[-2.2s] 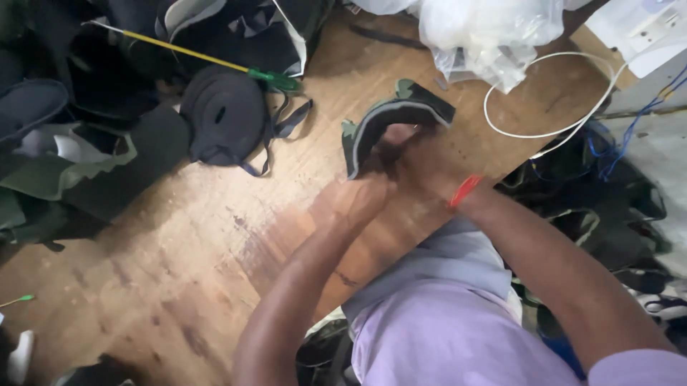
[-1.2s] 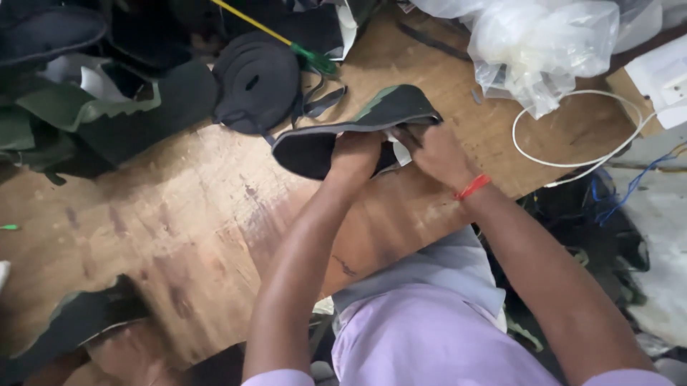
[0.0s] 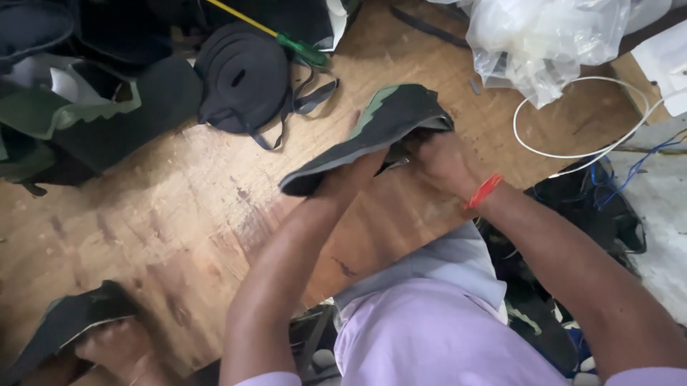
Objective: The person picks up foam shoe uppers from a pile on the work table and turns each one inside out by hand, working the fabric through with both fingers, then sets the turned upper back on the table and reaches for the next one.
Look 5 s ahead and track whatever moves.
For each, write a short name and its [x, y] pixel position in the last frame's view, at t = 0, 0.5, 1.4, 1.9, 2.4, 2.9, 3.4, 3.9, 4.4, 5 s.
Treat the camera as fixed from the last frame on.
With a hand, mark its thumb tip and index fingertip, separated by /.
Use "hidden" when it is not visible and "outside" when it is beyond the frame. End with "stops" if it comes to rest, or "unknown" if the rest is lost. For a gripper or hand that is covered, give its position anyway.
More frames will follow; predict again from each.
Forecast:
black and green foam shoe upper: [374, 133] [371, 142] [381, 143] [365, 152] [418, 107] [422, 121] [424, 119] [426, 127] [418, 131] [426, 140]
left hand: [383, 138]/[379, 118] [370, 158]/[372, 131] [388, 197]/[386, 180] [411, 181]/[416, 159] [376, 157]/[380, 138] [377, 147]/[369, 128] [373, 141]/[374, 133] [383, 158]/[376, 151] [387, 166]/[387, 154] [402, 196]/[394, 149]
right hand: [417, 155]/[414, 147] [395, 210]/[398, 159] [382, 162]/[378, 148] [414, 130]/[397, 112] [388, 165]/[370, 142] [409, 139]/[385, 118] [380, 135]/[383, 106] [398, 132]/[391, 117] [403, 126]/[394, 115] [412, 156]/[397, 131]

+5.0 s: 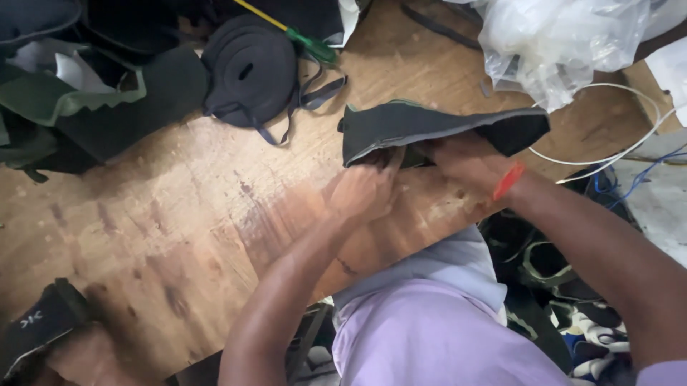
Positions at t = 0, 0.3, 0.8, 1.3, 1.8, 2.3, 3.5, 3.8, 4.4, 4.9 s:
black and green foam shoe upper: [435, 128] [430, 131] [435, 136] [431, 134] [418, 140] [413, 141] [420, 126] [421, 119] [447, 127] [429, 127]
left hand: [408, 184]/[401, 137] [425, 192]/[415, 145] [417, 213]/[406, 174] [417, 221]/[392, 218] [342, 150]/[351, 109] [339, 171]/[318, 147] [339, 176]/[315, 152] [345, 175]/[310, 146] [374, 135]/[382, 109] [397, 147]/[376, 133]
right hand: [420, 144]/[405, 118] [427, 195]/[411, 179] [409, 163]/[386, 143] [384, 172]/[368, 155] [376, 198]/[366, 159] [383, 207]/[380, 165] [378, 194]/[375, 146] [377, 188]/[375, 140] [395, 165]/[394, 137] [402, 177]/[397, 141]

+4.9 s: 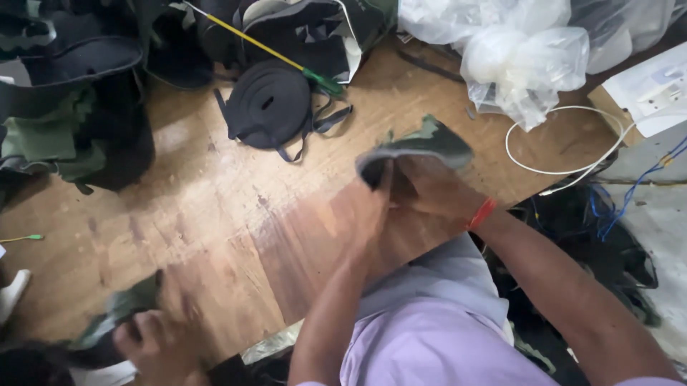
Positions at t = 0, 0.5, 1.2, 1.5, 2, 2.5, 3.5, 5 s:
black and green foam shoe upper: [414, 152] [372, 156] [418, 141] [410, 146] [474, 175] hidden hidden hidden
black and green foam shoe upper: hidden hidden hidden hidden hidden hidden [56, 66] [424, 207]
left hand: [387, 170]/[368, 159] [358, 179]/[347, 173] [406, 222]/[385, 182] [419, 193]/[393, 176] [429, 249]/[443, 232] [432, 203]/[436, 189] [156, 60]/[155, 67] [375, 147]/[352, 108]
right hand: [391, 196]/[386, 164] [382, 220]/[381, 166] [417, 164]/[412, 148] [457, 175]/[448, 164] [556, 140]/[529, 139] unknown

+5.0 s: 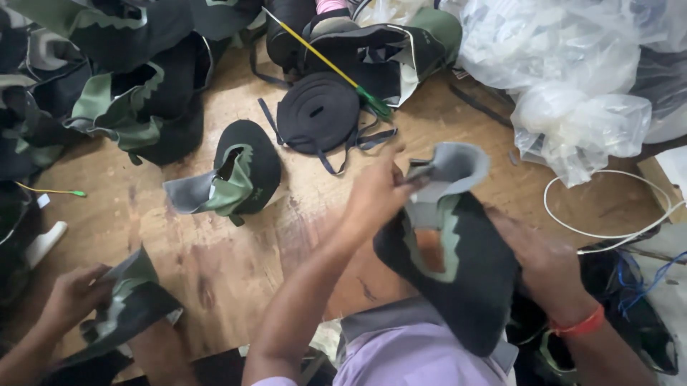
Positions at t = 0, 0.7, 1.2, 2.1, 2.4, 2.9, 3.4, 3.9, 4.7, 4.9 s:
black and green foam shoe upper: [451, 252] [455, 194] [438, 172] [410, 173] [401, 172] [435, 164] [432, 172] [432, 174] [441, 145] [447, 143]
left hand: [415, 183]/[400, 142] [403, 188]/[399, 158] [407, 156]/[400, 140] [418, 176]/[417, 176] [419, 201]/[417, 190] [413, 196]/[418, 176] [408, 194]/[416, 176] [417, 199]/[427, 181] [434, 206]/[424, 177] [436, 208]/[425, 177]
right hand: [502, 241]/[491, 211] [506, 184]/[505, 174] [482, 206]/[480, 186] [464, 193]/[462, 178] [466, 199]/[463, 173] [478, 195]/[489, 207] [451, 190]/[451, 185] [438, 193]/[446, 182] [427, 170]/[423, 162] [420, 165]/[426, 146]

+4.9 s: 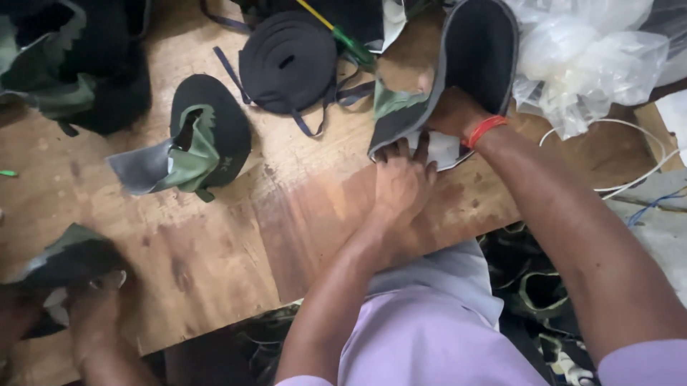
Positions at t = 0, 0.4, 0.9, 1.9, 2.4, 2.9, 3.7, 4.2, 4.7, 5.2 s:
black and green foam shoe upper: [445, 91] [440, 98] [449, 136] [473, 132] [425, 108] [427, 118] [445, 111] [439, 118] [443, 156] [459, 144]
left hand: [435, 166]/[423, 131] [434, 161]/[420, 135] [436, 157]/[436, 127] [444, 141]/[450, 129] [399, 147]/[405, 136] [411, 148]/[407, 125] [415, 143]/[428, 125] [423, 136]/[424, 127] [412, 127]/[434, 124] [446, 170]/[486, 146]
right hand: [412, 117]/[418, 95] [436, 132]/[437, 127] [437, 149]/[430, 130] [426, 174]/[425, 151] [434, 170]/[423, 138] [438, 160]/[433, 146] [446, 156]/[445, 124] [441, 165]/[441, 137] [450, 181]/[446, 150] [446, 171]/[441, 146]

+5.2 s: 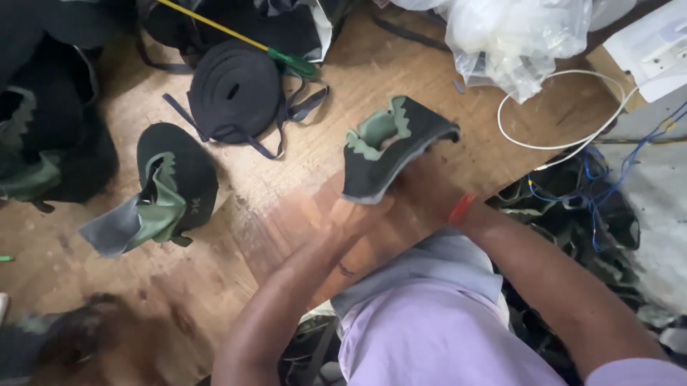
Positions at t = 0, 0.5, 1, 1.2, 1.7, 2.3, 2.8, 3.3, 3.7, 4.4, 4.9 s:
black and green foam shoe upper: [394, 145] [400, 130] [323, 137] [314, 156] [334, 156] [352, 146] [348, 148] [349, 162] [346, 154] [345, 161] [360, 130]
left hand: [386, 174]/[412, 143] [391, 177]/[394, 152] [356, 139]/[360, 141] [338, 158]/[333, 144] [365, 172]/[356, 139] [376, 140]/[375, 125] [373, 148]/[369, 130] [352, 155]/[347, 131] [347, 168]/[348, 139] [377, 205]/[377, 182] [388, 168]/[365, 133]
right hand: [393, 172]/[381, 149] [417, 143]/[412, 140] [367, 166]/[363, 146] [355, 150]/[351, 139] [369, 157]/[355, 139] [386, 144]/[379, 130] [392, 164]/[387, 152] [380, 199]/[384, 163] [363, 208]/[360, 164] [360, 196]/[353, 185] [401, 134]/[397, 129]

